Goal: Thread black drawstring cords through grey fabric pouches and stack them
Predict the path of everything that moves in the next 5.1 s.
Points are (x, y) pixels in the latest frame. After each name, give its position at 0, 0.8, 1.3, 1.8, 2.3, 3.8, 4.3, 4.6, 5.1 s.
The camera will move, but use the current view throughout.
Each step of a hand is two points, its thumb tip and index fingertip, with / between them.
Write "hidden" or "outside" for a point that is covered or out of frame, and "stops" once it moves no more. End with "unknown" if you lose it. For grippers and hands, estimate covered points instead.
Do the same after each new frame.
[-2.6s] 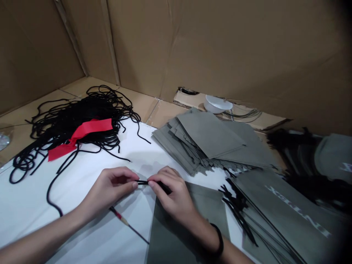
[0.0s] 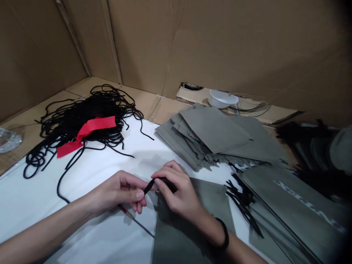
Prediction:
grey fabric pouch: (191, 226) (201, 252) outside outside outside outside outside stops
black drawstring cord: (150, 186) (162, 184) (159, 199) (160, 202) (157, 205) (158, 202) (156, 207) (157, 208) (154, 209)
left hand: (147, 196)/(152, 195) (150, 195)/(165, 188) (150, 205)/(157, 207) (151, 212)/(160, 209) (148, 209)/(157, 211) (154, 206)/(153, 207) (155, 211)/(148, 217) (156, 213)/(151, 214) (153, 215)/(150, 211)
right hand: (157, 178)/(152, 180) (158, 187)/(163, 199) (155, 203)/(162, 220) (156, 206)/(165, 224) (153, 210)/(162, 226) (156, 208)/(161, 222) (157, 212)/(160, 223) (157, 214)/(160, 225) (158, 218)/(154, 222)

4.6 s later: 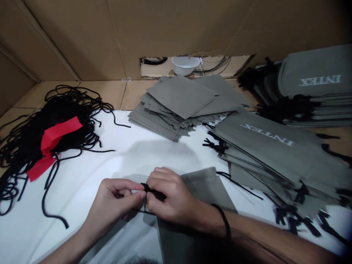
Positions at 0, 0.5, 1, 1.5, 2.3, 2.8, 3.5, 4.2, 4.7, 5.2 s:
black drawstring cord: (146, 187) (145, 189) (147, 192) (145, 189) (144, 189) (144, 190) (144, 189) (143, 187) (146, 196) (142, 191)
left hand: (146, 192)/(144, 194) (144, 195)/(143, 193) (142, 197)/(145, 199) (143, 193)/(142, 196) (144, 193)/(140, 197) (142, 184)/(138, 193) (143, 188)/(139, 190) (136, 182)/(136, 185) (143, 190)/(129, 206) (140, 183)/(127, 200)
right hand: (146, 192)/(152, 200) (148, 195)/(148, 199) (149, 192)/(153, 204) (149, 191)/(149, 201) (147, 189)/(149, 201) (151, 192)/(156, 200) (149, 192)/(155, 200) (150, 191)/(153, 200) (149, 196)/(152, 204) (153, 194)/(161, 203)

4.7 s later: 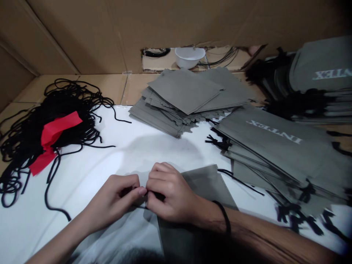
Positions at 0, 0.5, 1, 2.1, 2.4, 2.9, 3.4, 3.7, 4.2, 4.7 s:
black drawstring cord: (147, 191) (143, 187) (143, 187) (148, 190) (146, 189) (144, 183) (143, 184) (146, 187) (143, 184) (142, 185)
left hand: (144, 186)/(130, 201) (141, 179)/(127, 196) (145, 188)/(131, 196) (149, 194)/(147, 193) (145, 192)/(145, 190) (139, 177)/(141, 188) (138, 177)/(136, 193) (141, 180)/(134, 200) (140, 177)/(132, 198) (135, 177)/(137, 181)
right hand: (150, 192)/(153, 199) (154, 190)/(162, 199) (154, 189)/(160, 198) (151, 191)/(156, 200) (153, 192)/(161, 200) (154, 189)/(160, 199) (151, 189)/(157, 198) (139, 192)/(142, 189) (142, 188)/(145, 192) (148, 188)/(145, 190)

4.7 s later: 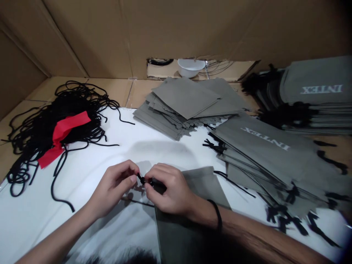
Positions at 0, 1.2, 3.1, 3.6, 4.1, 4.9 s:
grey fabric pouch: (193, 219) (192, 217) (161, 199) (156, 134) (166, 128) (162, 127)
black drawstring cord: (144, 180) (144, 180) (184, 118) (135, 184) (145, 167) (141, 171)
left hand: (137, 173)/(138, 177) (141, 174)/(139, 180) (132, 165)/(138, 161) (130, 159)/(146, 171) (140, 174)/(145, 166) (141, 175)/(147, 169)
right hand: (148, 183)/(146, 186) (144, 186)/(148, 191) (182, 123)/(182, 141) (205, 110)/(201, 119) (212, 105)/(209, 114) (146, 171)/(145, 173)

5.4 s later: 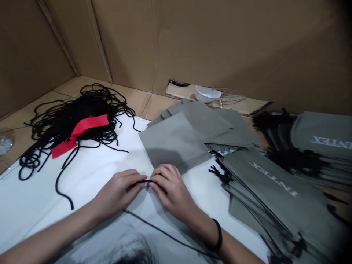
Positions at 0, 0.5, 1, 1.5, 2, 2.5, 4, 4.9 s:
grey fabric pouch: (175, 144) (174, 144) (175, 144) (170, 148) (166, 150) (163, 151) stops
black drawstring cord: (147, 181) (147, 180) (149, 185) (150, 178) (154, 180) (154, 182) (152, 182) (152, 185)
left hand: (144, 182)/(151, 181) (144, 182)/(146, 192) (149, 191)/(148, 203) (150, 186)/(152, 193) (144, 190)/(152, 187) (153, 189)/(152, 199) (148, 189)/(147, 195) (150, 186)/(147, 192)
right hand: (152, 182)/(150, 185) (153, 182)/(151, 184) (158, 180)/(154, 184) (155, 188)/(151, 186) (156, 186)/(153, 191) (155, 187)/(153, 192) (154, 187)/(154, 194) (153, 188)/(157, 198)

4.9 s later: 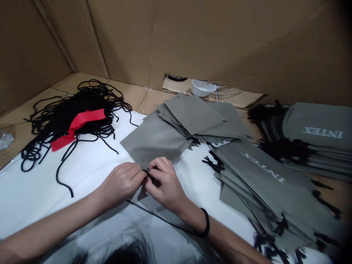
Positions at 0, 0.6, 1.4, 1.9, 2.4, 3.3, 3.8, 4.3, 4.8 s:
left hand: (145, 175)/(143, 180) (149, 173)/(152, 176) (148, 174)/(146, 173) (148, 173)/(145, 174) (151, 173)/(144, 176) (145, 172)/(143, 177) (148, 172)/(141, 179) (145, 172)/(140, 182) (143, 162)/(139, 176)
right hand: (148, 177)/(152, 185) (151, 173)/(154, 183) (151, 175)/(147, 179) (152, 175)/(146, 177) (149, 176)/(145, 179) (149, 175)/(145, 179) (150, 175)/(146, 173) (144, 180)/(144, 178) (145, 178)/(145, 179)

